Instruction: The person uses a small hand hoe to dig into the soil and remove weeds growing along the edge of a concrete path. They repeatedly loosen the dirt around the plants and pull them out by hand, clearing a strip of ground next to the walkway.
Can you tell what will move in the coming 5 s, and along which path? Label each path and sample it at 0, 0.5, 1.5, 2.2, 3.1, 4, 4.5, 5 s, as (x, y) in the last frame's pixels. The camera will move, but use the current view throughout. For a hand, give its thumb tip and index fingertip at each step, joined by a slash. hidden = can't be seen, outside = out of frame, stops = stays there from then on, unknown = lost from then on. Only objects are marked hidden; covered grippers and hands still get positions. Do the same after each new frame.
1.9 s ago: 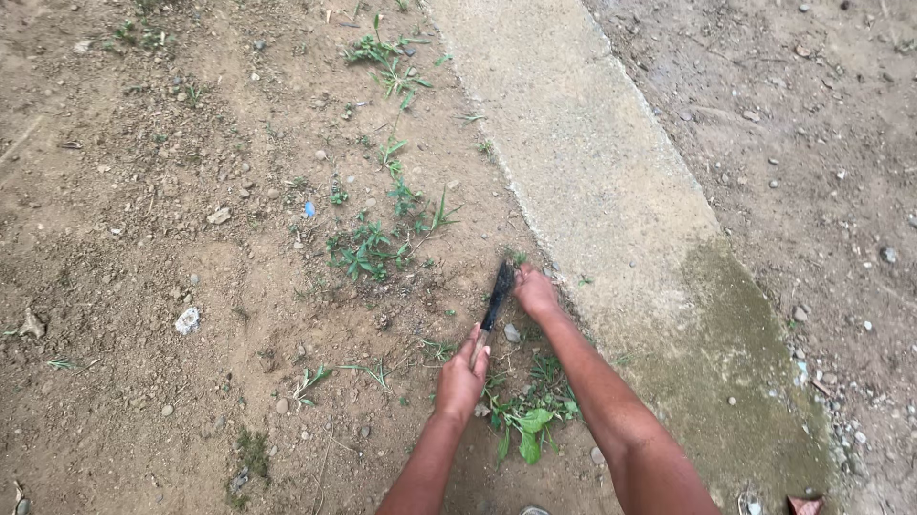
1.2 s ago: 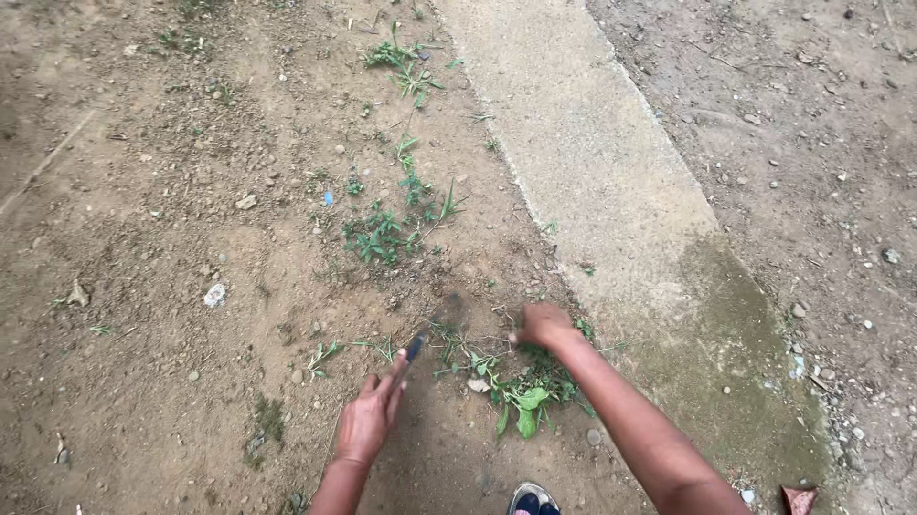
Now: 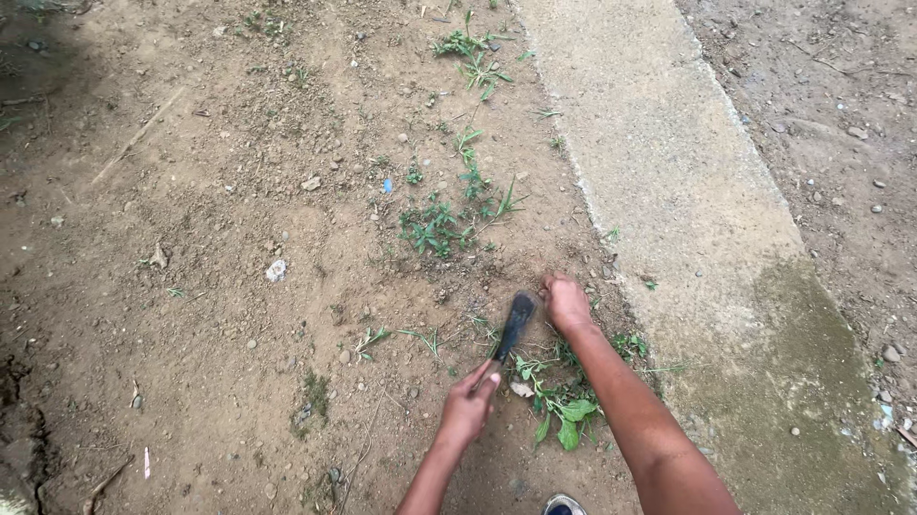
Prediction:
black-bladed hand hoe: (507, 339) (434, 337) (362, 325) (337, 332) (311, 287) (350, 279) (364, 294) (347, 314)
left hand: (494, 378)/(492, 358) (430, 387)/(432, 366) (339, 356)/(335, 344) (317, 355)/(320, 334) (274, 314)/(288, 299) (321, 306)/(322, 306) (334, 336)/(330, 326) (323, 352)/(324, 323)
right hand: (546, 295)/(542, 286) (540, 298)/(538, 302) (491, 325)/(486, 318) (392, 306)/(389, 299) (420, 256)/(417, 250) (419, 271)/(418, 266) (417, 276)/(422, 277) (413, 287)/(411, 283)

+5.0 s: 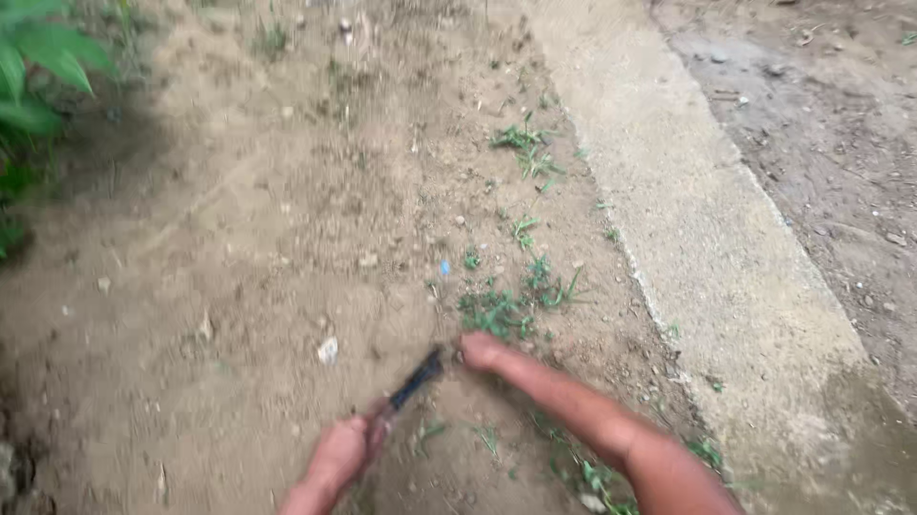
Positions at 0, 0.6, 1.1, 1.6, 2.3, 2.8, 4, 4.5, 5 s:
black-bladed hand hoe: (410, 385) (443, 405) (449, 392) (446, 391) (480, 389) (485, 379) (509, 362) (508, 365) (512, 355)
long-bladed grass tuft: (562, 293) (562, 293) (562, 293) (562, 293) (562, 293) (562, 293) (562, 293) (558, 285) (589, 305)
left hand: (385, 426)/(386, 393) (425, 457)/(414, 436) (445, 439)/(432, 419) (433, 439)/(421, 412) (468, 443)/(460, 422) (476, 433)/(461, 408) (498, 412)/(489, 388) (503, 411)/(490, 386) (487, 412)/(493, 375)
right hand: (464, 356)/(460, 351) (470, 340)/(461, 324) (475, 350)/(470, 342) (543, 310)/(548, 311) (513, 333)/(506, 334) (508, 334)/(502, 335) (539, 318)/(527, 312) (533, 317)/(528, 318) (548, 312)/(546, 320)

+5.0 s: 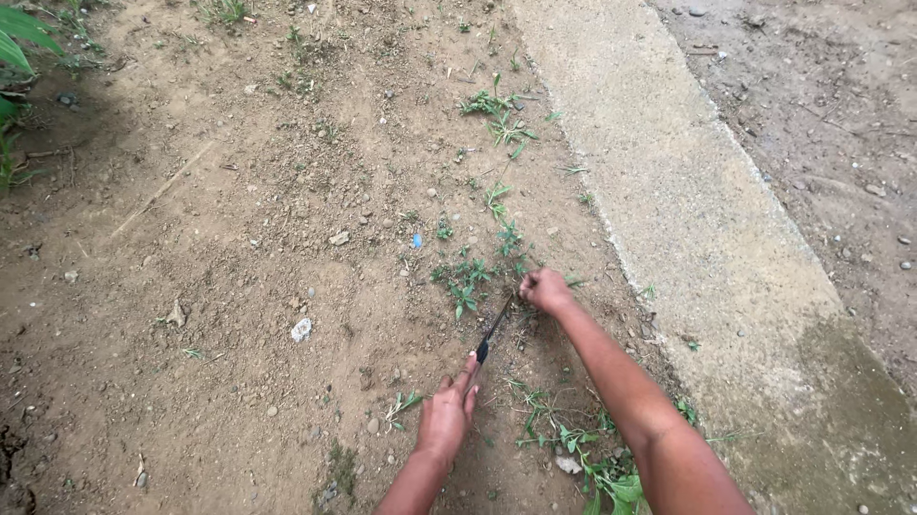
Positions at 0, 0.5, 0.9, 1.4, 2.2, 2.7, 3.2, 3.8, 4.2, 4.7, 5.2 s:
black-bladed hand hoe: (490, 335) (492, 346) (494, 329) (494, 332) (487, 316) (498, 345) (496, 348) (505, 342) (458, 363) stops
long-bladed grass tuft: (562, 282) (621, 276) stops
small bushy weed sprig: (509, 239) (509, 239) (529, 237) (540, 252) hidden hidden hidden hidden hidden hidden hidden
left hand: (468, 391)/(473, 356) (480, 396)/(470, 368) (488, 374)/(478, 353) (485, 378)/(474, 357) (477, 366)/(469, 340) (466, 391)/(468, 366) (477, 390)/(473, 369) (487, 393)/(484, 364) (441, 407)/(439, 384) (440, 414)/(433, 390) (440, 416)/(433, 394)
right hand: (529, 291)/(526, 298) (542, 283)/(527, 273) (524, 278)/(512, 262) (515, 283)/(507, 264) (515, 291)/(506, 273) (538, 290)/(526, 275) (541, 295)/(528, 287) (545, 291)/(544, 289) (475, 327)/(470, 324) (482, 310)/(478, 311) (492, 314)/(484, 321)

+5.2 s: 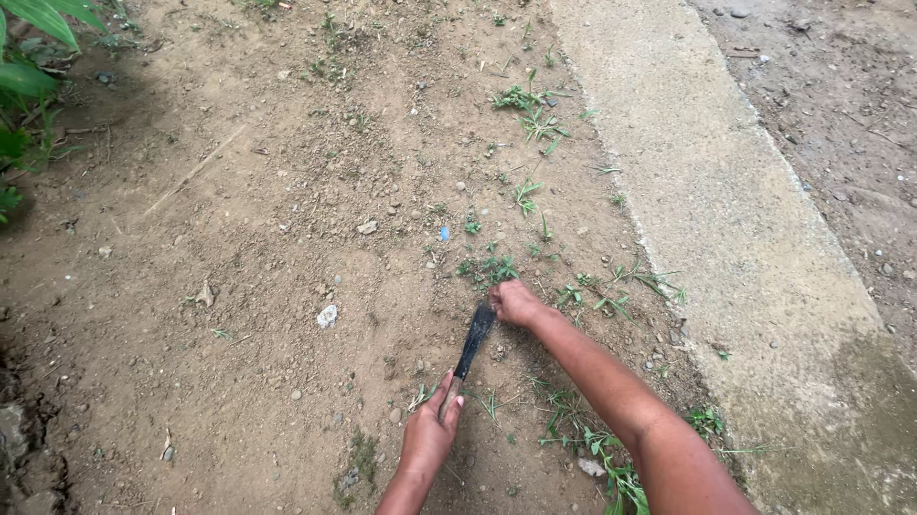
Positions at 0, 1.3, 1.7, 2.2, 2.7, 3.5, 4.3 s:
black-bladed hand hoe: (471, 346) (481, 325) (485, 319) (478, 317) (484, 322) (458, 329) (463, 326)
dark green leafy weed: (496, 272) (571, 292) stops
left hand: (457, 402)/(449, 381) (474, 374)/(465, 355) (484, 366)/(471, 343) (469, 368)/(459, 343) (477, 370)/(467, 346) (454, 381)/(448, 361) (463, 383)/(450, 362)
right hand: (509, 306)/(501, 312) (510, 286)/(498, 273) (509, 283)/(503, 280) (505, 284)/(502, 282) (514, 282)/(510, 282) (524, 282)/(503, 261) (475, 280)/(467, 279)

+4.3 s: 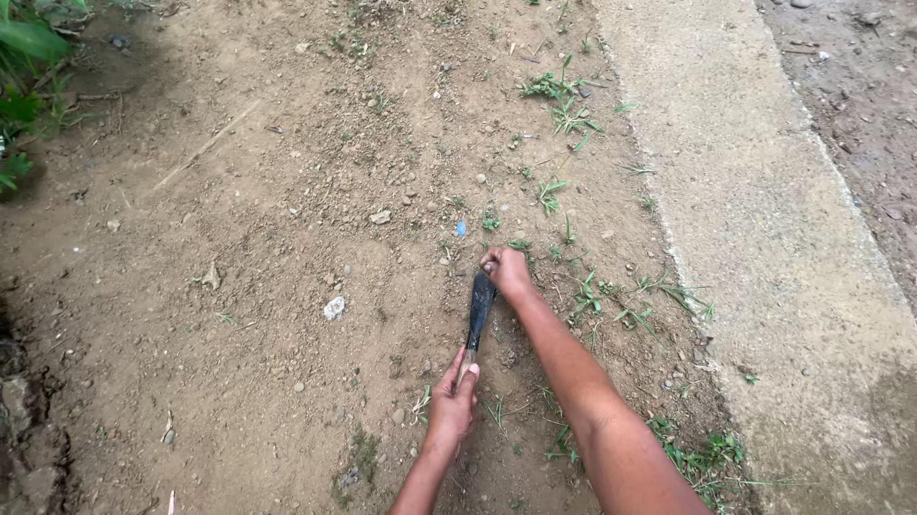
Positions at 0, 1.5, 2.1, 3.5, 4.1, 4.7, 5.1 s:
black-bladed hand hoe: (477, 318) (483, 344) (493, 309) (560, 281) (566, 283) (563, 267) (608, 291)
left hand: (475, 375)/(462, 352) (473, 397)/(462, 376) (466, 362)/(471, 329) (546, 326)/(540, 309) (557, 334)/(543, 315) (558, 312)/(546, 290) (565, 316)/(577, 288)
right hand: (491, 269)/(483, 268) (519, 295)/(511, 289) (550, 283)/(558, 290) (568, 253)/(569, 249) (595, 243)/(569, 217) (587, 246)/(575, 227) (684, 286)/(682, 263)

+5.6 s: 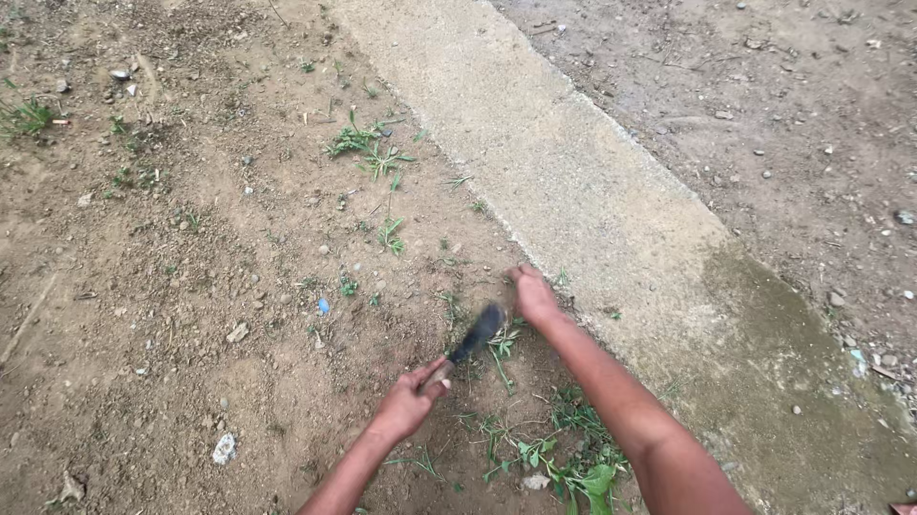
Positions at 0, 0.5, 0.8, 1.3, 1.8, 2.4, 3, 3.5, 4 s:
black-bladed hand hoe: (470, 340) (455, 318) (427, 375) (377, 372) (425, 349) (343, 358) (334, 362) (336, 359) (306, 355)
left hand: (446, 385)/(444, 358) (413, 371)/(438, 335) (391, 427)/(396, 392) (336, 423)/(345, 402) (392, 389)/(406, 384) (304, 404)/(313, 384) (306, 411)/(317, 395) (303, 410)/(309, 383) (282, 403)/(291, 381)
right hand: (520, 296)/(510, 278) (496, 311)/(485, 300) (475, 326)/(468, 298) (489, 310)/(476, 301) (463, 307)/(462, 291) (456, 306)/(446, 295) (384, 318)/(385, 315) (400, 304)/(397, 299) (362, 299)/(357, 293)

